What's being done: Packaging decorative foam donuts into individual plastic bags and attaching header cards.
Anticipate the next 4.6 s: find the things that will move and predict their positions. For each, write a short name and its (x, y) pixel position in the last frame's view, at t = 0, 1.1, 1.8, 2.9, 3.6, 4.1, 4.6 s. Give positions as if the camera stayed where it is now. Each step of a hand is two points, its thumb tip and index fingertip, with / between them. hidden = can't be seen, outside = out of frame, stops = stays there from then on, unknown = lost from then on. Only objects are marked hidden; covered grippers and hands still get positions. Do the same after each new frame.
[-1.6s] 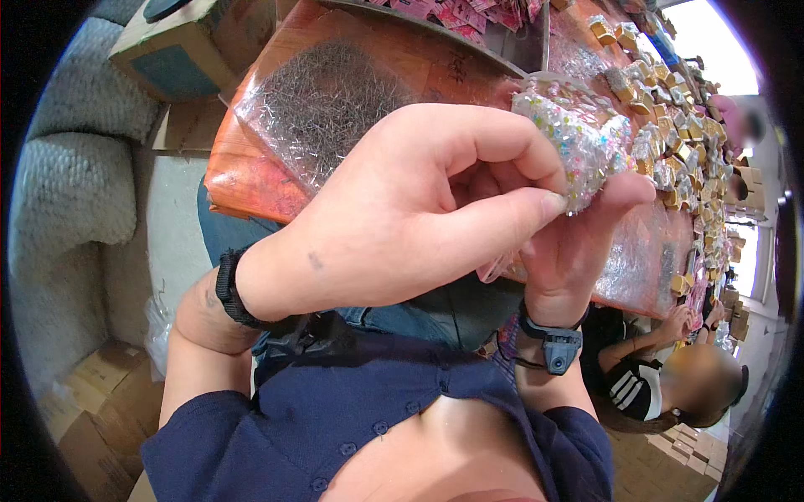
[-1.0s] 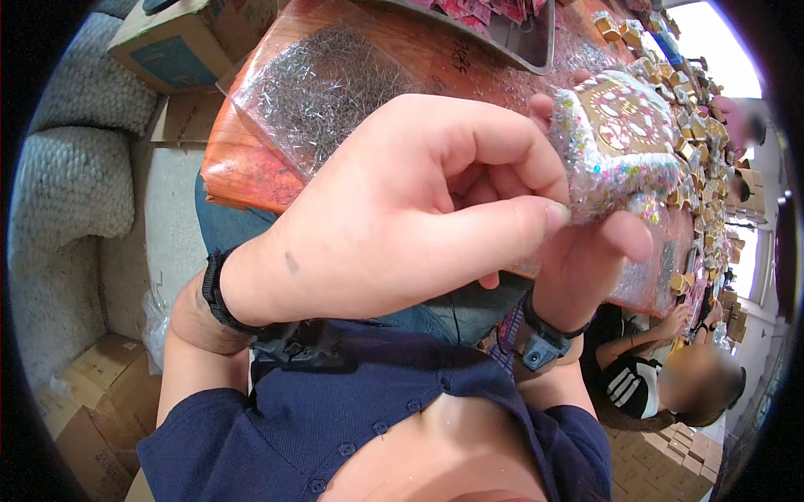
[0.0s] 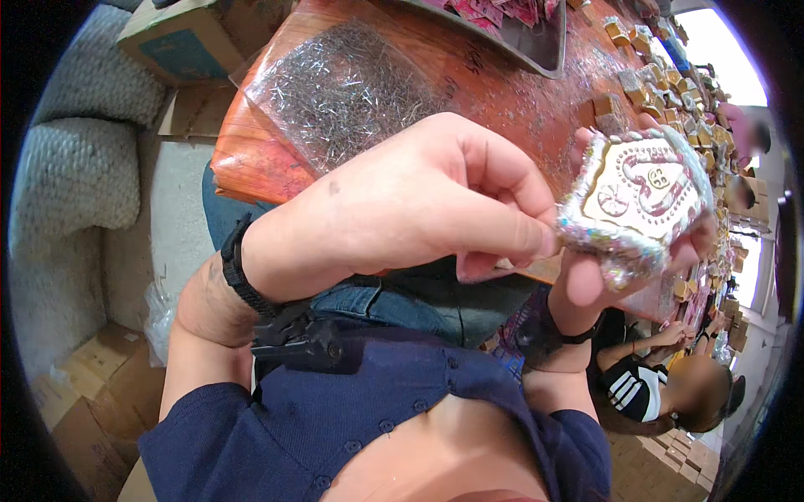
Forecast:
glittery gingerbread house ornament: (634, 201) (606, 216) hidden hidden hidden hidden hidden
pink header card with string loop: (484, 271) (525, 247) hidden hidden hidden hidden hidden
pink header card with string loop: hidden hidden hidden (456, 155) (412, 143) (421, 81) (450, 123)
left hand: (555, 236)/(546, 239) (514, 198)/(524, 113) (381, 132)/(391, 118) (429, 62)/(417, 66) (360, 58)/(355, 49) (400, 70)/(396, 67) (465, 155)/(478, 80)
right hand: (700, 275)/(682, 167) (617, 259)/(640, 196) (598, 159)/(606, 128) (503, 84)/(490, 77) (473, 113)/(452, 71) (447, 131)/(438, 74) (506, 121)/(489, 119)

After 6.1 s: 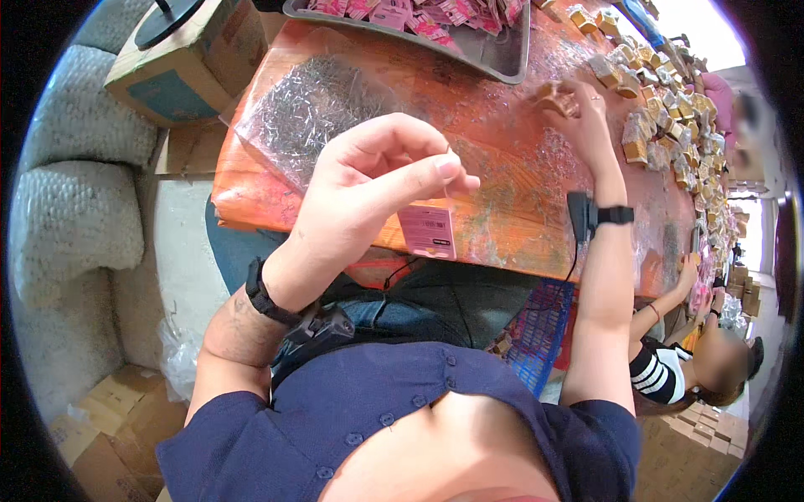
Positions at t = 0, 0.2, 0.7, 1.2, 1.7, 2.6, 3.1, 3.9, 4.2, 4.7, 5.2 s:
pink header card with string loop: (427, 231) (428, 203) (426, 223) (440, 273) (417, 299) hidden hidden hidden (441, 277) (459, 262) (532, 290)
glittery gingerbread house ornament: (557, 98) (519, 126) (553, 115) (547, 162) (557, 174) (570, 171) (571, 173) (571, 176) (578, 175) (566, 188) (559, 217)
left hand: (446, 165)/(447, 158) (450, 160)/(451, 157) (461, 162)/(461, 163) (504, 212)/(504, 206) (503, 234)/(496, 227) (504, 227)/(503, 224) (503, 225)/(497, 222) (498, 221)/(497, 210) (498, 231)/(509, 197) (506, 236)/(493, 189) (494, 250)/(484, 206)
right hand: (551, 110)/(561, 84) (525, 144)/(522, 113) (568, 115)/(572, 102) (593, 133)/(532, 108) (613, 142)/(544, 106) (627, 141)/(557, 104) (622, 149)/(552, 104) (616, 141)/(568, 106) (622, 140)/(569, 105) (617, 150)/(560, 110) (617, 184)/(578, 142)

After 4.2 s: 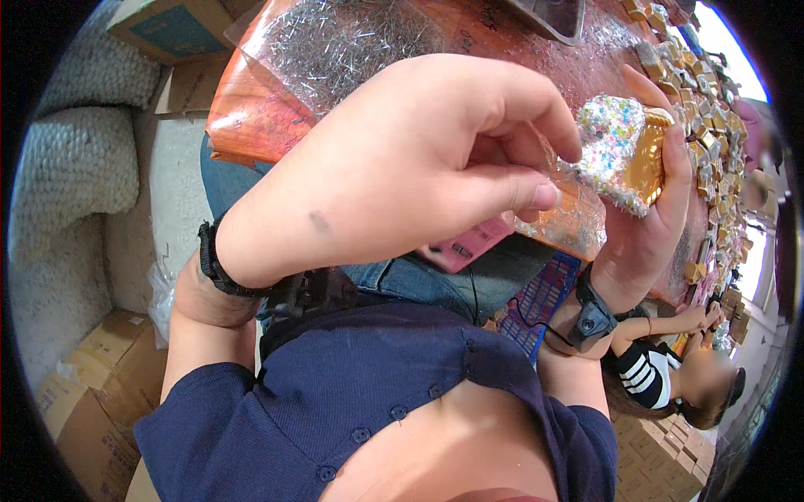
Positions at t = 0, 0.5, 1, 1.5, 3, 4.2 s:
pink header card with string loop: (465, 243) (488, 227) (550, 268) (570, 283) hidden hidden
glittery gingerbread house ornament: (622, 153) (610, 164) (600, 196) (600, 318) hidden hidden
pink header card with string loop: hidden hidden hidden hidden (499, 28) (457, 59)
left hand: (544, 198)/(560, 160) (548, 205)/(539, 146) (527, 219)/(528, 165) (389, 86)/(387, 49) outside (476, 6)/(475, 23)
right hand: (681, 130)/(625, 76) (677, 138)/(617, 78) (673, 176)/(632, 118) (613, 319)/(621, 292) (539, 27)/(530, 5) (497, 54)/(492, 23)

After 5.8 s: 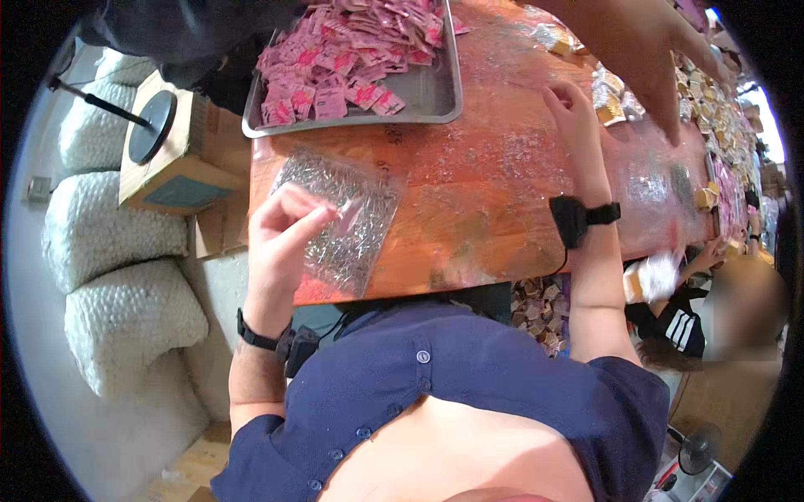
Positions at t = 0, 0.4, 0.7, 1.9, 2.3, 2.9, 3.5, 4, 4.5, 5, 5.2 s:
pink header card with string loop: (348, 211) (343, 243) (358, 242) (420, 267) (429, 266) (424, 275) (419, 277) (504, 288) (548, 293) (573, 296) hidden
glittery gingerbread house ornament: hidden (611, 100) (579, 105) (486, 160) (492, 154) (480, 173) (481, 191) (494, 183) (481, 193) (605, 299) hidden
left hand: (324, 214)/(310, 226) (307, 225)/(295, 236) (332, 202)/(323, 211) (470, 230)/(450, 232) (484, 223)/(464, 209) (479, 259)/(463, 209) (470, 273)/(462, 192) (499, 257)/(477, 171) (476, 252)/(441, 165) (331, 237)/(326, 217) (351, 243)/(349, 230)
right hand: (542, 91)/(544, 89) (590, 97)/(619, 91) (567, 113)/(584, 90) (466, 202)/(512, 137) (480, 198)/(522, 131) (466, 223)/(504, 155) (458, 231)/(462, 170) (479, 215)/(464, 164) (468, 223)/(479, 167) (617, 306)/(622, 271) (588, 214)/(587, 182)

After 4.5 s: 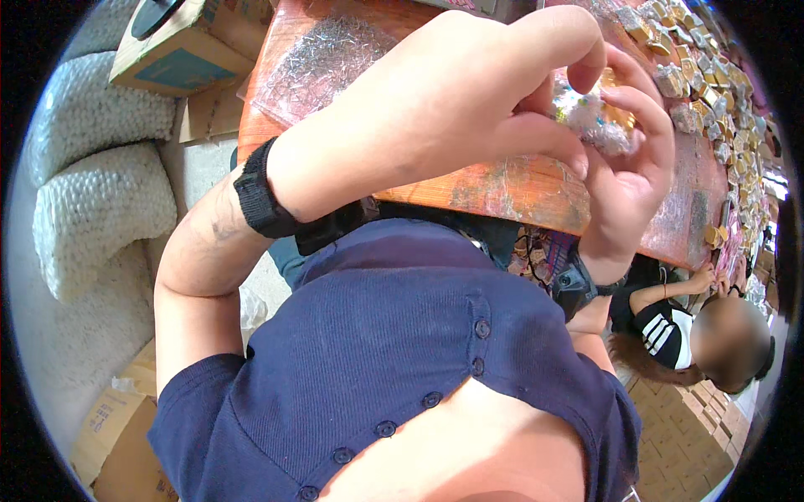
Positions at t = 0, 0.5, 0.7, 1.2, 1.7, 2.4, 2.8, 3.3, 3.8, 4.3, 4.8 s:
pink header card with string loop: (570, 249) (581, 262) hidden hidden hidden hidden hidden hidden hidden hidden hidden
glittery gingerbread house ornament: (595, 113) (611, 277) hidden hidden hidden hidden hidden hidden hidden hidden hidden
pink header card with string loop: hidden hidden hidden hidden outside (543, 20) (509, 44) (496, 54) (488, 50) (521, 64) (407, 92)
left hand: (589, 170)/(559, 66) (365, 111)/(366, 87) (381, 127)/(384, 111) (354, 101)/(349, 94) (373, 43)/(376, 52) (388, 53)/(380, 60) (346, 80)/(344, 68) (316, 81)/(326, 64) (316, 78)/(327, 62) (350, 53)/(360, 55) (375, 54)/(383, 69)
right hand: (565, 138)/(606, 86) (621, 288)/(634, 257) (632, 188)/(638, 159) outside outside (527, 65)/outside (493, 92)/outside (477, 99)/(496, 6) (473, 93)/(488, 9) (478, 101)/(528, 8) (434, 85)/(425, 31)

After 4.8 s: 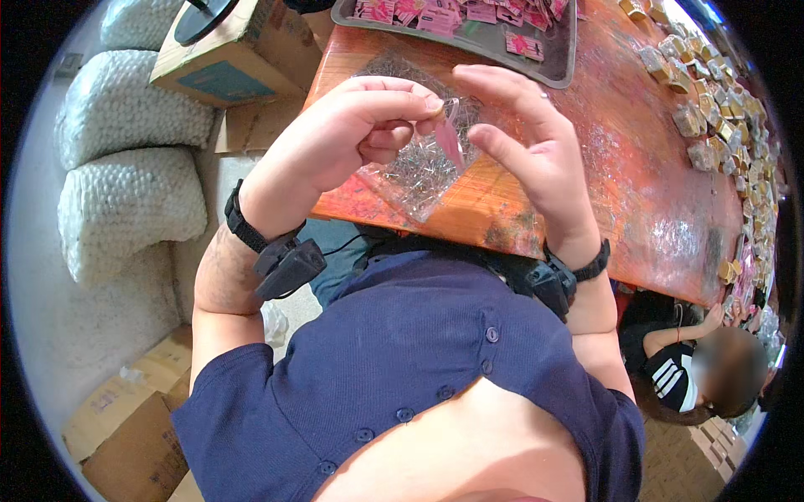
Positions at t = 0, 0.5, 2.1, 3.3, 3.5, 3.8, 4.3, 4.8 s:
pink header card with string loop: (450, 141) (467, 162) (476, 120) (583, 237) (550, 223) (585, 250) (606, 226) (679, 220)
glittery gingerbread house ornament: hidden hidden (606, 114) (601, 145) (601, 145) (601, 145) (594, 149) (655, 174)
left hand: (424, 104)/(430, 118) (480, 143)/(496, 83) (462, 78)/(462, 76) (599, 191)/(598, 182) (592, 196)/(587, 189) (595, 230)/(599, 221) (568, 169)/(615, 147) (638, 219)/(643, 135)
right hand: (473, 136)/(468, 86) (525, 106)/(499, 122) (595, 123)/(608, 95) (604, 193)/(591, 186) (590, 206)/(577, 194) (602, 221)/(596, 221) (622, 221)/(618, 218) (661, 225)/(669, 229)

